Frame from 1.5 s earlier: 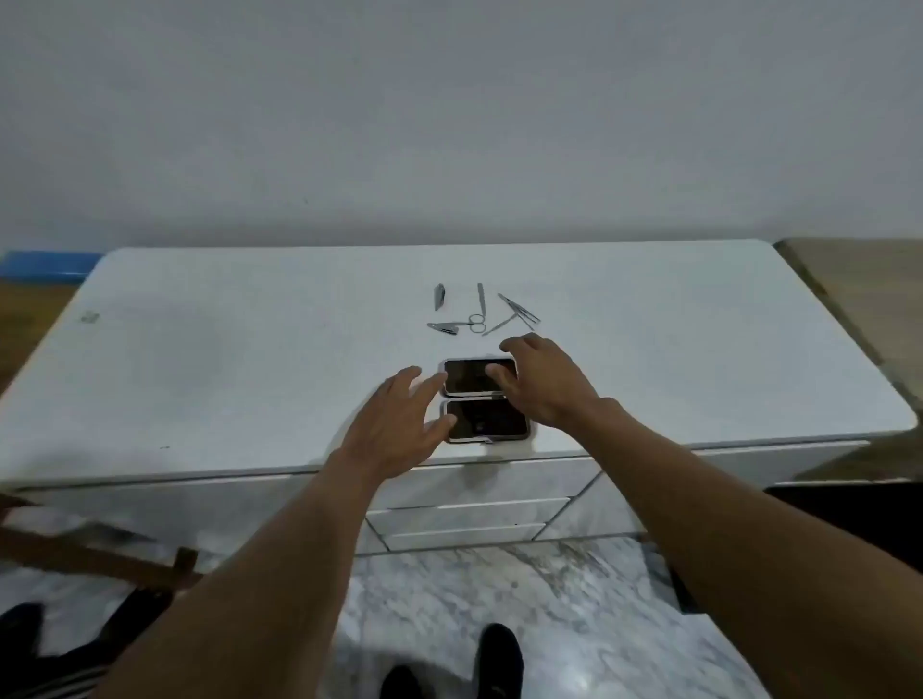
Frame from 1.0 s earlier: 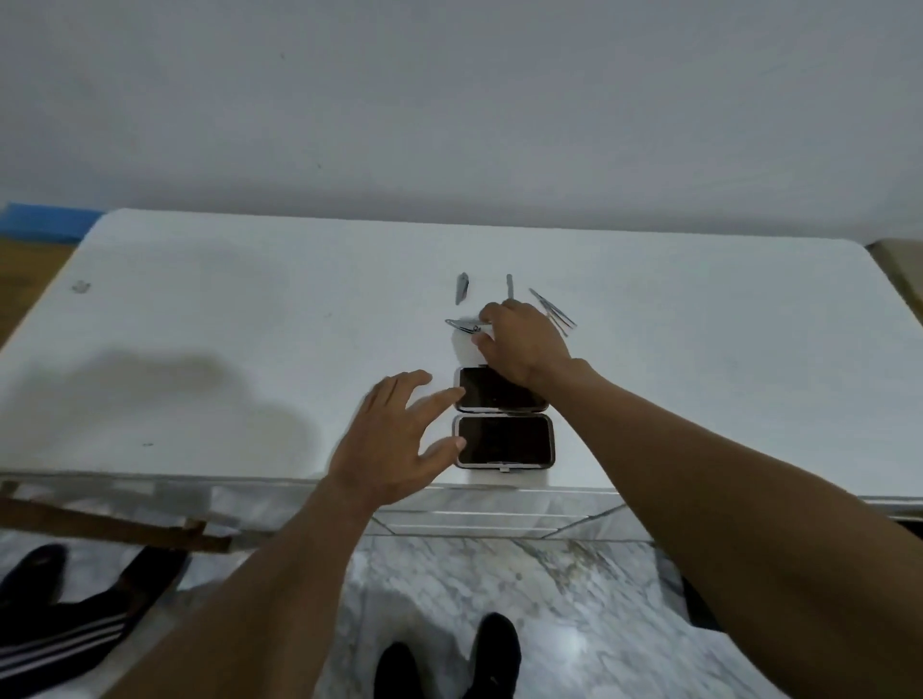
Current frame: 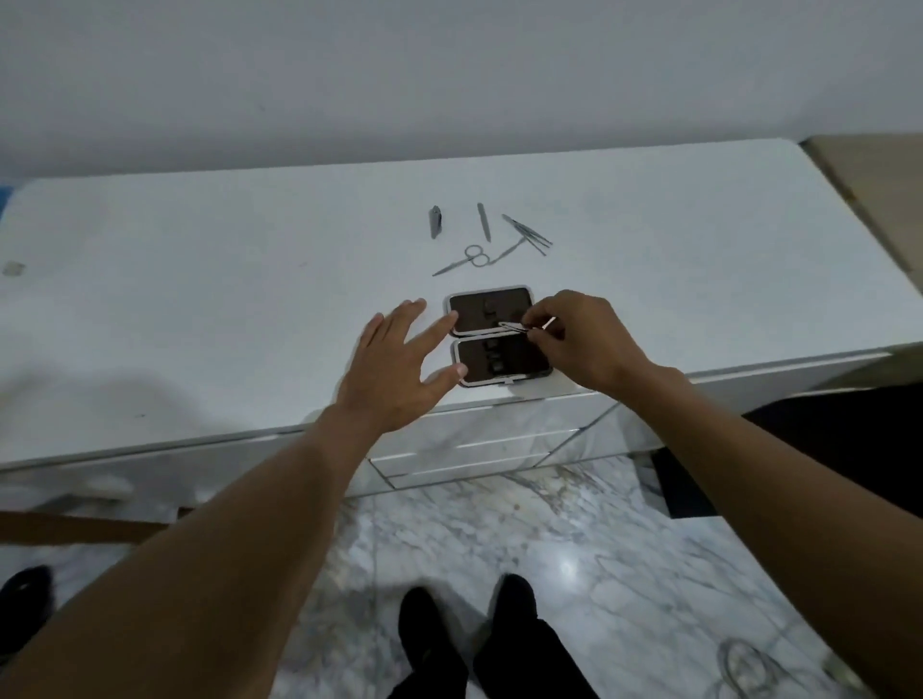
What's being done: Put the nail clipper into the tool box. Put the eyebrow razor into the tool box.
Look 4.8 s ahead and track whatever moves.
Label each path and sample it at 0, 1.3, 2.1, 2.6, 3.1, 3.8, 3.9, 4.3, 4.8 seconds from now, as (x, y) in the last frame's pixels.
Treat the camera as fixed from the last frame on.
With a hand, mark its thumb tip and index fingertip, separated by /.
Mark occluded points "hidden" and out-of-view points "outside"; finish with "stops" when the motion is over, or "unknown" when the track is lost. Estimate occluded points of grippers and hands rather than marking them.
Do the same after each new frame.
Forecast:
silver nail clipper: (522, 327) (496, 369) stops
silver nail clipper: (436, 221) (436, 221) (436, 221) hidden hidden (515, 226) (524, 227) (540, 314) (530, 341)
right hand: (533, 329)/(526, 323) (513, 364)/(502, 359) (465, 250)/(466, 257) (419, 217)/(436, 220) (456, 209)/(444, 205) (495, 239)/(501, 232) (496, 244)/(504, 233) (528, 327)/(523, 320) (545, 338)/(525, 331)

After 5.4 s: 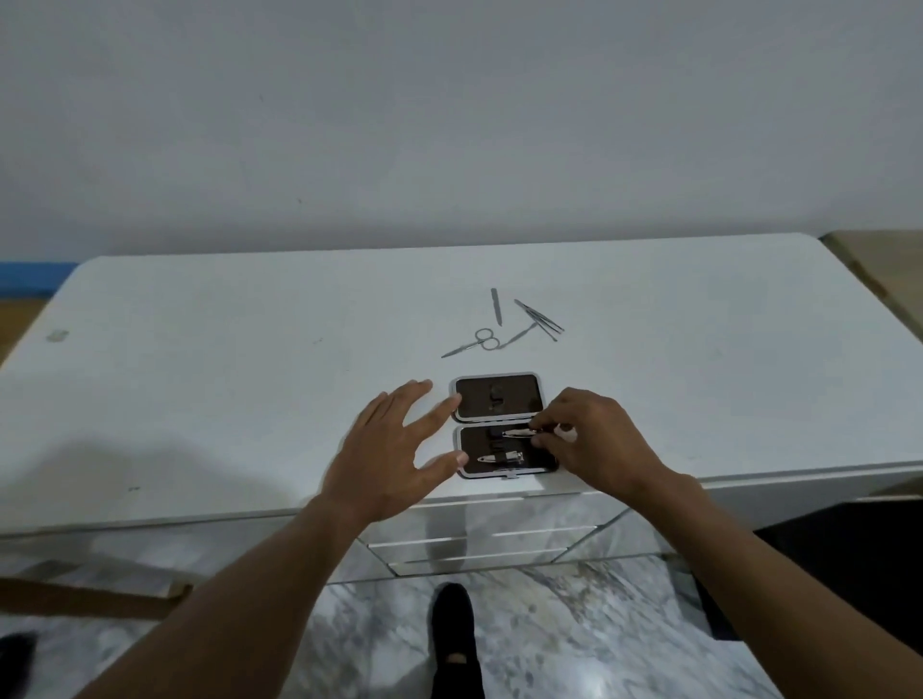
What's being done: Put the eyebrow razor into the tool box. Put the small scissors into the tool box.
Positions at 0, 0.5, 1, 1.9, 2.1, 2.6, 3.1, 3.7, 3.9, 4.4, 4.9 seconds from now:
silver nail clipper: (524, 432) (499, 433) stops
small scissors: (476, 343) (476, 343) (476, 343) (473, 337) (472, 335) (496, 357) (536, 425) (540, 446) (534, 444) (510, 446) (506, 446)
right hand: (533, 435)/(529, 424) (514, 432)/(510, 422) (510, 436)/(500, 423) (494, 331)/(494, 331) (486, 330)/(495, 329) (519, 352)/(524, 354) (558, 419)/(561, 416) (563, 435)/(574, 435) (553, 431)/(562, 427) (535, 431)/(541, 433) (535, 428)/(532, 434)

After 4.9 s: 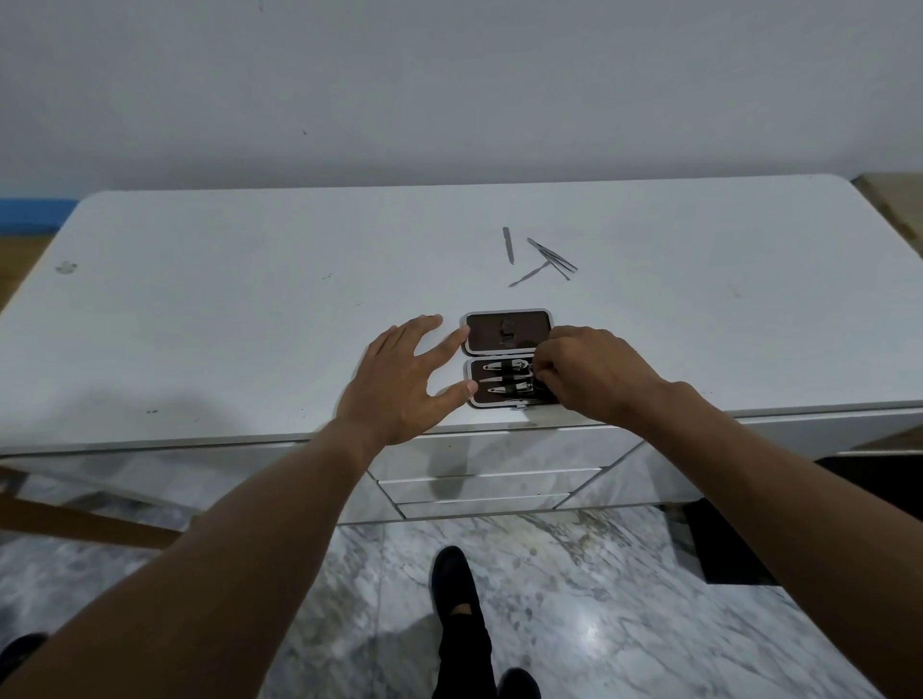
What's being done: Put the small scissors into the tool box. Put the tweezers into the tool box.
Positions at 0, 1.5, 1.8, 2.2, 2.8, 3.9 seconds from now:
pointed metal nail file: (554, 255) (550, 251) (553, 310) (539, 328) (535, 327) (503, 333)
right hand: (546, 359)/(543, 367) (551, 257)/(552, 257) (549, 308)/(542, 310) (562, 322)/(544, 319) (562, 321)/(537, 322) (541, 326)/(511, 328)

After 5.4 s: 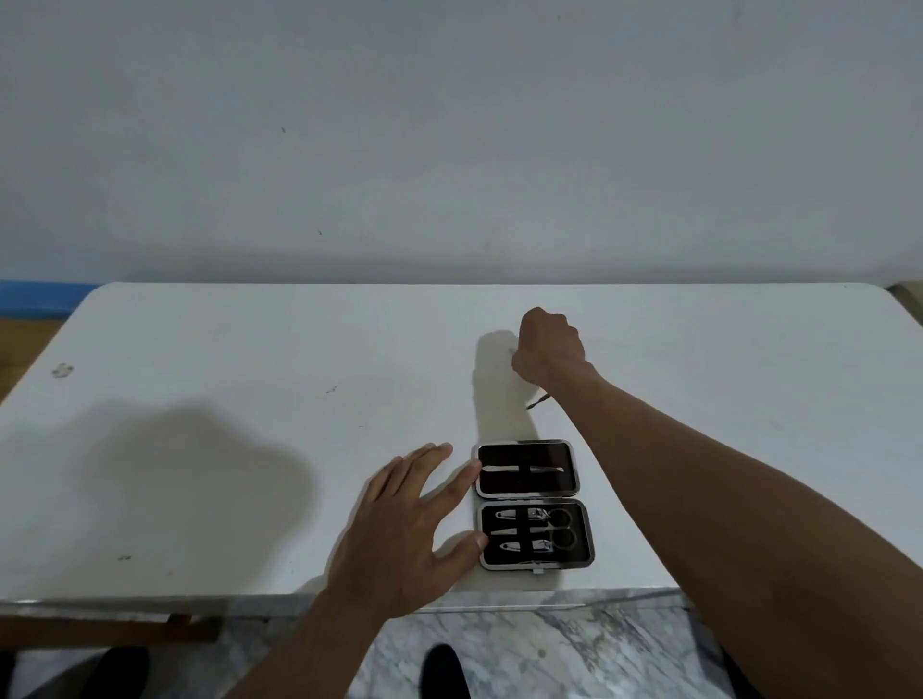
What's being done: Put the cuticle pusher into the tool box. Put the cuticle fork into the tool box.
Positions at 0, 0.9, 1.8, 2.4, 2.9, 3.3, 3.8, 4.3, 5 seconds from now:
flat metal tweezers: hidden (557, 401) (553, 479) (552, 483) (547, 480) (541, 482) (517, 482) (508, 481) (518, 481)
right hand: (532, 356)/(531, 340) (582, 400)/(551, 405) (575, 482)/(566, 481) (587, 486)/(569, 486) (582, 477)/(560, 479) (588, 485)/(566, 490) (566, 481)/(534, 482) (559, 484)/(526, 481) (574, 408)/(559, 388)

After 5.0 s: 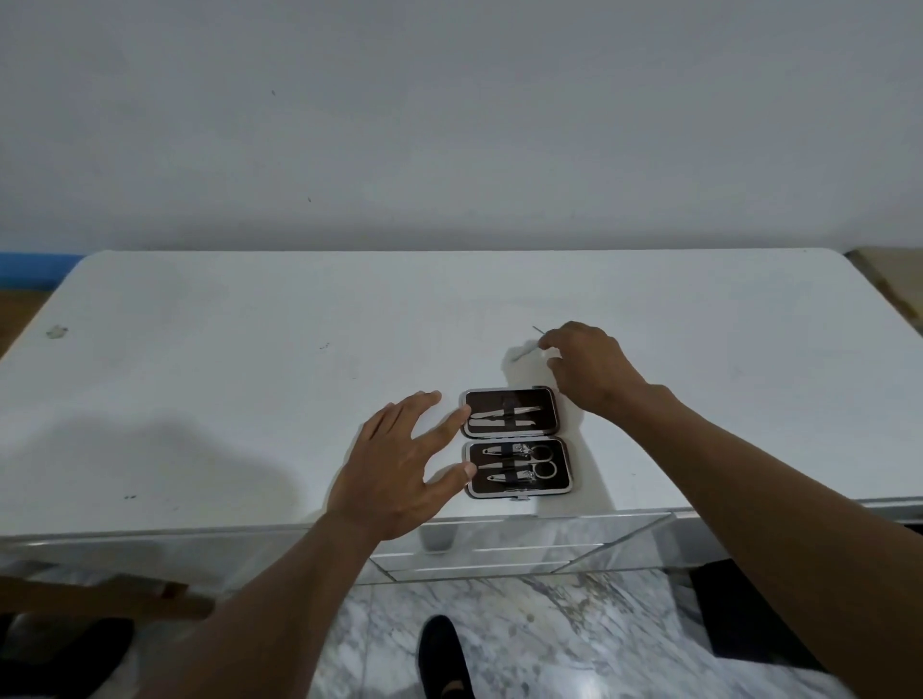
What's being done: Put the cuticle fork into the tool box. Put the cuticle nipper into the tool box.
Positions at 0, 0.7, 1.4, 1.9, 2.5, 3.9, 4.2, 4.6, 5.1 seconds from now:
metal cuticle pusher: (528, 352) (526, 341) (529, 328) (551, 394) (542, 402) (503, 400) stops
thin metal pick: (539, 330) (539, 330) (539, 330) (539, 330) (539, 330) (539, 330) (539, 330) (547, 336) (556, 341)
right hand: (556, 356)/(542, 339) (559, 326)/(550, 339) (556, 334)/(557, 331) (577, 389)/(559, 388) (581, 398)/(555, 403) (572, 352)/(564, 364) (572, 345)/(566, 351) (574, 341)/(571, 339) (556, 341)/(568, 339)

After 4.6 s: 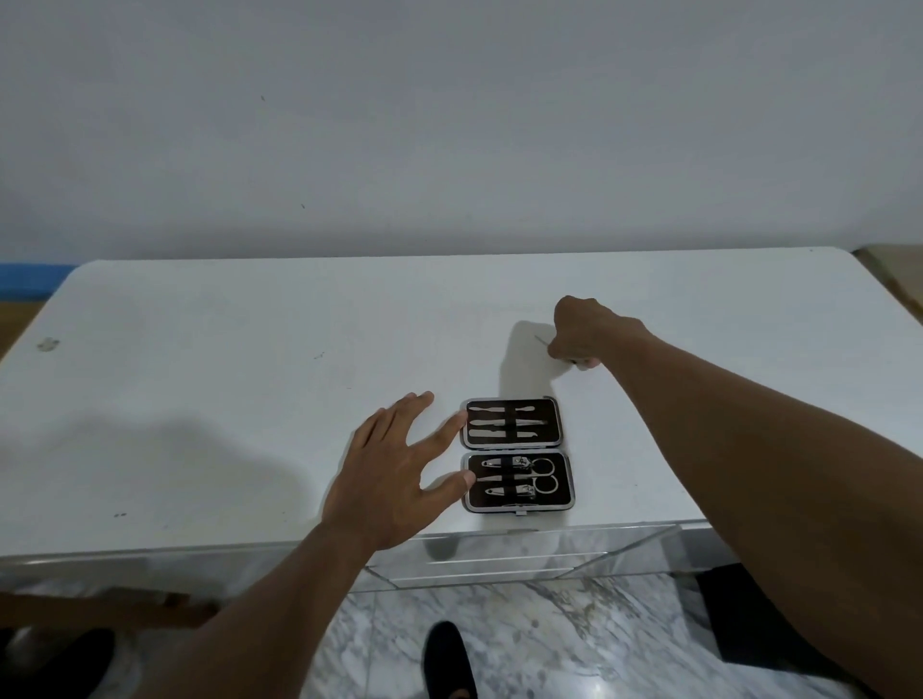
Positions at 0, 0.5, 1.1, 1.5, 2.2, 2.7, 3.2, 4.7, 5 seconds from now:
thin metal pick: (547, 343) (556, 348) (567, 353) (551, 398) (534, 417) (514, 417) (499, 416) (496, 389) (496, 389)
hinged manicure tool case: (516, 453) (516, 453) (516, 453) (516, 453) (516, 453) (516, 453) (516, 453) (508, 427) (508, 423)
left hand: (464, 467)/(459, 409) (465, 466)/(458, 410) (466, 468)/(458, 410) (463, 468)/(457, 408) (464, 468)/(460, 409) (464, 467)/(458, 410) (464, 468)/(458, 408) (463, 445)/(456, 403) (464, 441)/(456, 406)
right hand: (574, 348)/(571, 347) (556, 348)/(568, 346) (580, 361)/(570, 371) (573, 402)/(548, 395) (572, 411)/(551, 415) (556, 410)/(535, 413) (540, 409)/(515, 409) (557, 427)/(549, 401) (558, 428)/(548, 404)

